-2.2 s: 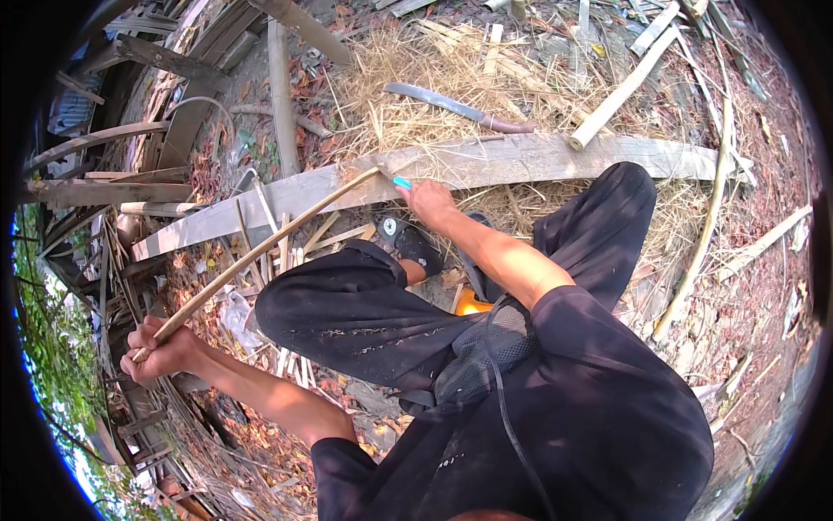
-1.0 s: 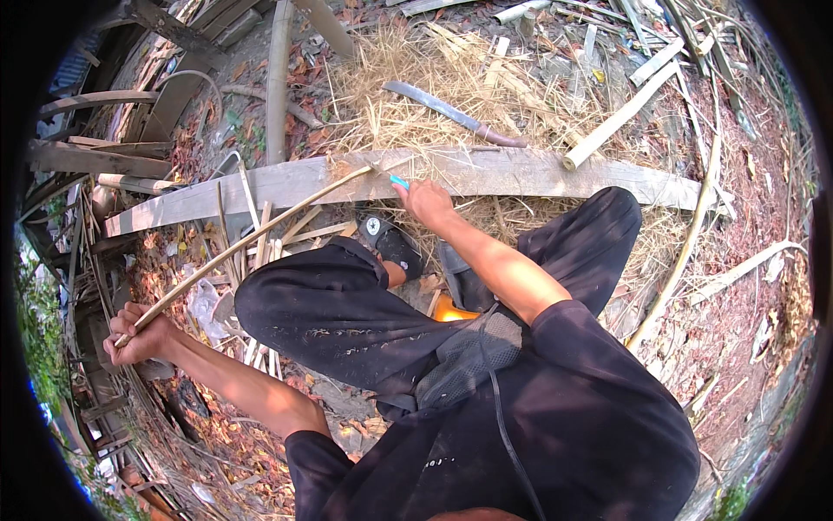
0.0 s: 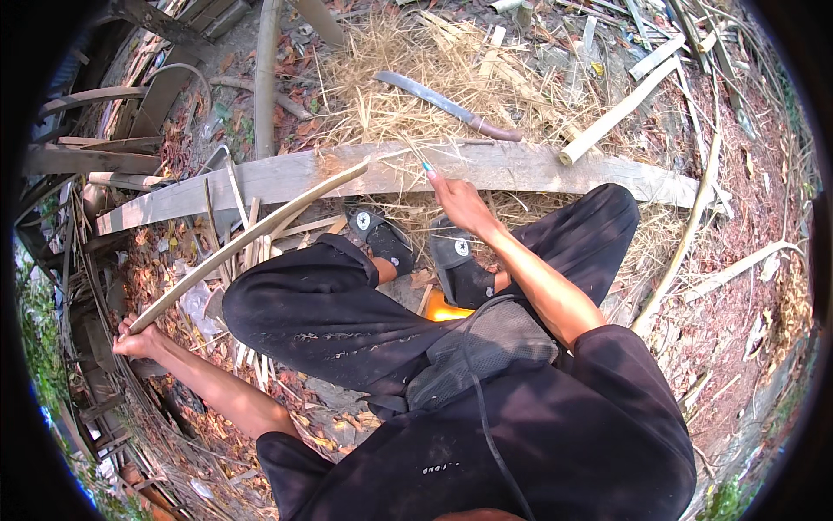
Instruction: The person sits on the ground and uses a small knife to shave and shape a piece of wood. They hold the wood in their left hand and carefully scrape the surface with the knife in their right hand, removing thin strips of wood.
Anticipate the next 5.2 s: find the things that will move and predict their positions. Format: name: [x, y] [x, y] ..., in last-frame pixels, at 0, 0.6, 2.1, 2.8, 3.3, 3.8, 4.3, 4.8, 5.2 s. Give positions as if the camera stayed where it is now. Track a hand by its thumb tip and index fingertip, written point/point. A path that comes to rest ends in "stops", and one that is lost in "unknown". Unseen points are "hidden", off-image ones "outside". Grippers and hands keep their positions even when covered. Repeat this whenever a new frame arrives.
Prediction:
long bamboo strip: [241, 240] [238, 240] [226, 267] [238, 272] [167, 278] [202, 248] [199, 235] [195, 247] [197, 257]
blue utility knife: [428, 169] [392, 189] [394, 195] [399, 192] [337, 208] [380, 187] [385, 185] [381, 181] [371, 172]
left hand: [114, 336]/[127, 338] [95, 331]/[110, 330] [94, 366]/[113, 373] [114, 380]/[133, 376] unknown
right hand: [433, 173]/[444, 204] [400, 194]/[414, 206] [389, 199]/[410, 207] [397, 193]/[412, 200] [355, 231]/[365, 222] [379, 195]/[390, 197] [384, 191]/[395, 190] [371, 186]/[382, 185] [376, 188]/[387, 188]

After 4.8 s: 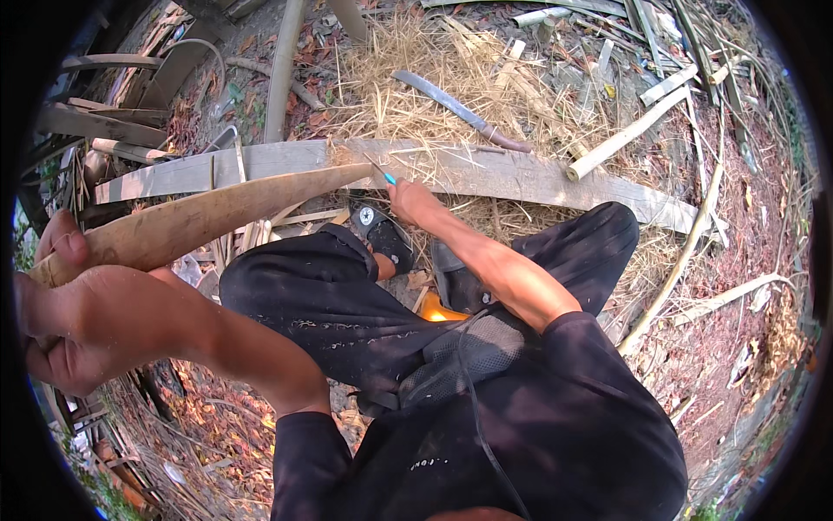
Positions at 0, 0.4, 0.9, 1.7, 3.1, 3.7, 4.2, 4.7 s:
long bamboo strip: [208, 214] [209, 225] [208, 225] [195, 223] [195, 214] [180, 218] [173, 246] [179, 256]
blue utility knife: [389, 178] [380, 169] [374, 173] [393, 188] [386, 194] [385, 196] [423, 199] [445, 223]
right hand: [380, 182]/[390, 183] [384, 185]/[394, 186] [377, 185]/[389, 190] [391, 193]/[403, 201] [383, 200]/[394, 211] [380, 206]/[390, 220] [426, 203]/[436, 214] [449, 230]/[454, 239]

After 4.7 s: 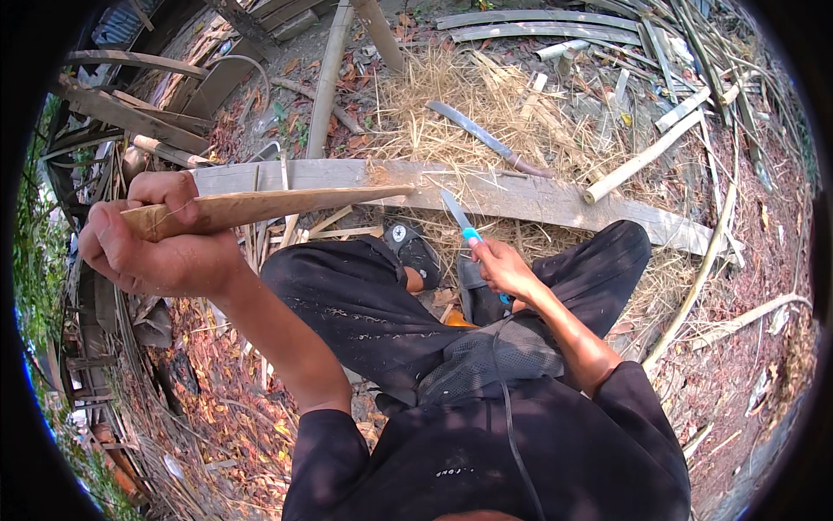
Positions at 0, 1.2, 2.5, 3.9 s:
long bamboo strip: [260, 204] [247, 223] [300, 217] [278, 208]
blue utility knife: [471, 237] [378, 227] [444, 248] [381, 224]
left hand: [101, 206]/[119, 215] [103, 246]/[125, 251] [120, 239]/[167, 238] [111, 217]/[167, 226]
right hand: [475, 242]/[479, 253] [411, 270]/[408, 235] [446, 261]/[458, 257] [397, 258]/[412, 252]

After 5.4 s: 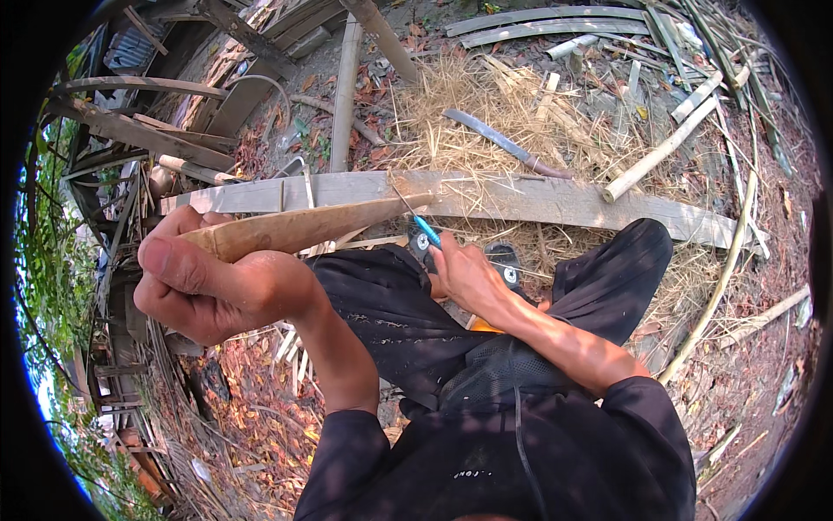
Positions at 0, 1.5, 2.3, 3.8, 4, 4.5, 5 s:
long bamboo strip: [312, 225] [314, 240] [309, 235] [304, 227] [304, 227] [299, 224] [279, 254]
blue utility knife: [424, 228] [420, 227] [421, 228] [429, 210] [439, 212] [452, 207] [366, 262]
left hand: [140, 251]/[187, 246] [143, 280]/[170, 273] [140, 266]/[172, 270] [123, 264]/[159, 272] [122, 262]/[156, 271] [120, 273]/[149, 274] [142, 314]/[167, 298]
right hand: [434, 250]/[445, 246] [433, 246]/[447, 243] [435, 246]/[447, 246] [440, 227]/[450, 229] [447, 228]/[455, 230] [454, 218]/[463, 219] [396, 287]/[399, 270]

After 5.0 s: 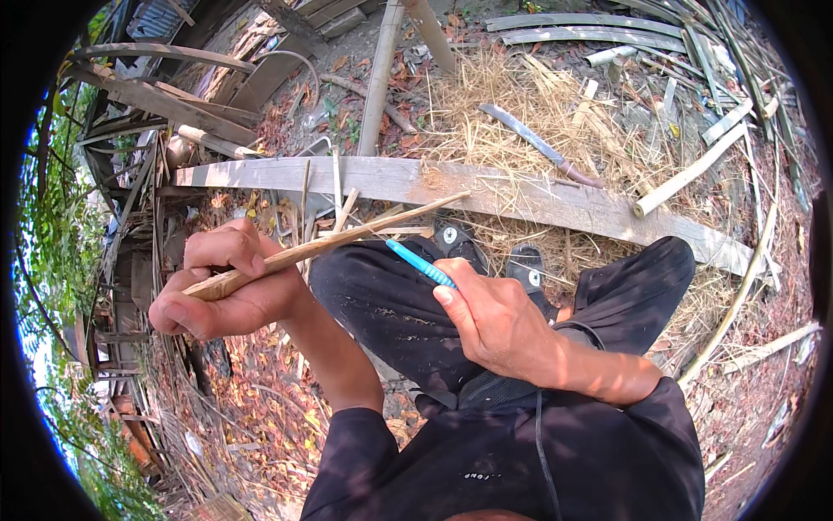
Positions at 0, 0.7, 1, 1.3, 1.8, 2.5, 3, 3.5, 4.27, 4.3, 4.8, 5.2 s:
long bamboo strip: [325, 242] [362, 227] [359, 219] [358, 215] [358, 216] [350, 216] [351, 209] [346, 220] [353, 222] [355, 222] [348, 218] [328, 231]
blue utility knife: [410, 257] [433, 227] [454, 216] [459, 204] [468, 210] [488, 210] [475, 210] [472, 202] [464, 205] [460, 209] [495, 211] [384, 257]
left hand: [158, 303]/[188, 284] [164, 249]/[194, 251] [151, 244]/[183, 243] [148, 228]/[179, 236] [150, 237]/[183, 248] [142, 244]/[173, 245] [143, 242]/[172, 249] [135, 258]/[174, 258] [143, 265]/[177, 261] [141, 265]/[176, 262] [136, 268]/[175, 267] [154, 287]/[183, 273]
right hand: [441, 286]/[443, 268] [459, 259]/[468, 260] [471, 244]/[478, 247] [470, 227]/[479, 232] [471, 226]/[480, 231] [492, 222]/[500, 231] [479, 223]/[487, 232] [479, 218]/[485, 227] [476, 223]/[483, 235] [472, 225]/[479, 236] [492, 219]/[501, 230] [425, 291]/[452, 293]

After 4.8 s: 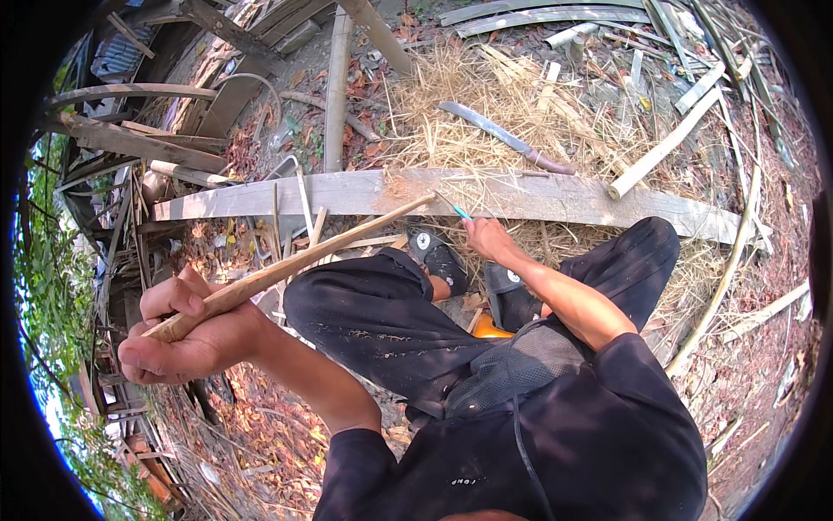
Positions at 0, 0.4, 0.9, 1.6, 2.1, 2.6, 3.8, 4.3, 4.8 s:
long bamboo strip: [289, 266] [267, 286] [275, 291] [264, 303] [265, 283] [279, 275] [273, 276] [265, 268] [265, 246]
blue utility knife: [462, 214] [332, 296] [443, 235] [346, 284] [439, 229] [425, 233] [377, 265] [411, 240] [415, 206]
left hand: [111, 349]/[145, 337] [129, 363]/[152, 342] [128, 353]/[150, 331] [134, 384]/[171, 328] [110, 326]/[153, 305] [106, 343]/[149, 306] [124, 343]/[149, 305] [116, 311]/[145, 286] [94, 281]/[135, 252]
right hand: [459, 222]/[470, 232] [374, 326]/[405, 322] [447, 254]/[464, 256] [371, 316]/[389, 303] [452, 249]/[462, 257] [428, 246]/[446, 251] [398, 280]/[419, 284] [423, 249]/[439, 249] [426, 226]/[438, 242]

